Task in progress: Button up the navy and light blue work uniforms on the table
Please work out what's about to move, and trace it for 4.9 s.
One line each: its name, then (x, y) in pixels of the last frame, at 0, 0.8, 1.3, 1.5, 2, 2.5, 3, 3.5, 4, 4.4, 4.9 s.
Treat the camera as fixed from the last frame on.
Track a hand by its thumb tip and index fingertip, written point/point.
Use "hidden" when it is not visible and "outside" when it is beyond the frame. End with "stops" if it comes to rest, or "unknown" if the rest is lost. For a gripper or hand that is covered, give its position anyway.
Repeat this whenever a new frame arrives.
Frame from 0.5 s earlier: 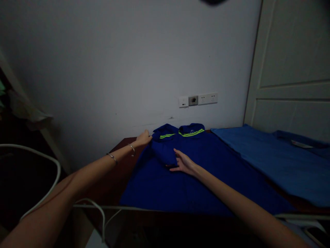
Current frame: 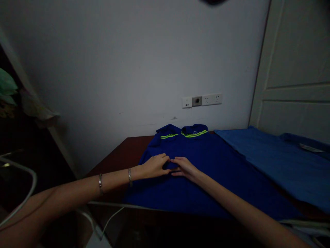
left hand: (170, 172)/(170, 165) (158, 154)/(155, 158) (151, 147)/(153, 149) (152, 148)/(154, 149) (152, 148)/(152, 152) (157, 148)/(157, 152) (158, 152)/(157, 156) (161, 157)/(159, 159) unknown
right hand: (171, 161)/(172, 159) (168, 163)/(164, 161) (161, 161)/(159, 153) (160, 152)/(160, 145) (161, 156)/(158, 152) (159, 156)/(159, 155) (162, 155)/(161, 154) (163, 155)/(164, 154) (161, 154)/(161, 153) (161, 155)/(162, 151) (161, 155)/(162, 150)

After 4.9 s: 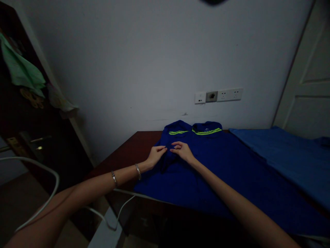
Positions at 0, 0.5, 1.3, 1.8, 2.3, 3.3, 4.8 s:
left hand: (167, 149)/(169, 149) (168, 147)/(170, 148) (168, 150)/(169, 151) (169, 151)/(170, 153) (169, 153)/(170, 153) (170, 157)/(173, 158) (171, 153)/(172, 152)
right hand: (170, 150)/(172, 145) (171, 150)/(171, 148) (172, 151)/(171, 147) (172, 151)/(170, 150) (172, 152)/(170, 152) (172, 153)/(171, 154) (173, 150)/(172, 150)

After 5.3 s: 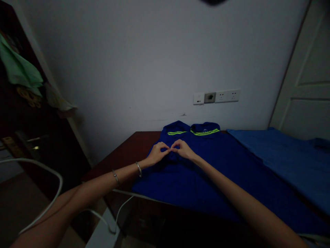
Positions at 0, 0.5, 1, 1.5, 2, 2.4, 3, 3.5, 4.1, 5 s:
left hand: (171, 150)/(171, 151) (168, 149)/(169, 149) (167, 151)/(168, 152) (168, 152)/(168, 153) (168, 153)/(169, 154) (167, 153)/(169, 154) (168, 154)/(169, 155) (171, 156)/(171, 156) stops
right hand: (172, 150)/(171, 150) (170, 150)/(170, 149) (171, 154)/(169, 153) (171, 156)/(170, 155) (170, 154)/(170, 157) (168, 156)/(168, 155) (170, 158)/(169, 156) (172, 156)/(172, 154) (172, 156)/(169, 152) (171, 155)/(171, 150)

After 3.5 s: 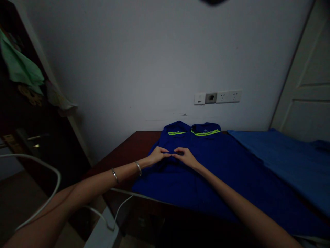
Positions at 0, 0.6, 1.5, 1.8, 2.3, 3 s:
left hand: (171, 156)/(172, 156) (171, 159)/(171, 161) (172, 158)/(172, 158) (172, 162)/(170, 163) (171, 160)/(171, 160) (170, 159)/(171, 159)

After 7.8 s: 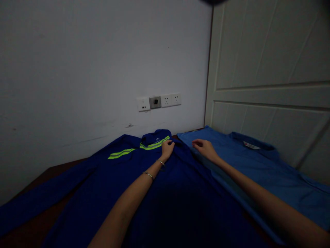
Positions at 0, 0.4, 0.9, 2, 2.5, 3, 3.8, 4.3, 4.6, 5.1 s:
navy work jacket with neon stripes: (147, 192) (147, 196) (148, 199) (148, 195) (148, 194) (141, 207) (144, 207) (144, 205) (141, 208) (138, 213)
left hand: (173, 143)/(174, 142) (158, 149)/(160, 147) (158, 154)/(160, 150) (177, 148)/(173, 141) (192, 155)/(186, 148) (149, 142)/(151, 140) (132, 179)/(137, 177) (154, 182)/(156, 178) (142, 172)/(144, 171) (133, 188)/(128, 187)
right hand: (194, 145)/(191, 143) (194, 156)/(192, 156) (208, 174)/(204, 174) (219, 106)/(212, 106) (225, 90)/(224, 90) (159, 122)/(156, 122) (166, 176)/(170, 175) (169, 177)/(170, 175) (166, 160)/(166, 157) (150, 163)/(145, 162)

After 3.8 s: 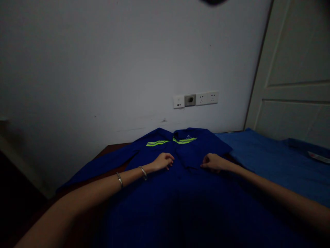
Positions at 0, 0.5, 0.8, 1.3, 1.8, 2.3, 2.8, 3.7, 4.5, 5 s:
left hand: (171, 161)/(174, 161) (190, 168)/(191, 165) (180, 157)/(181, 157) (173, 167)/(169, 166) (176, 173)/(172, 173) (176, 172)/(172, 173) (175, 171)/(172, 172) (178, 169)/(177, 169) (178, 162)/(177, 167) (149, 162)/(150, 164)
right hand: (201, 165)/(204, 166) (204, 167)/(205, 166) (203, 151)/(202, 149) (189, 150)/(185, 149) (185, 160)/(178, 160) (185, 154)/(181, 151) (178, 163)/(176, 161) (180, 165)/(178, 164) (178, 166)/(177, 161) (222, 126)/(219, 124)

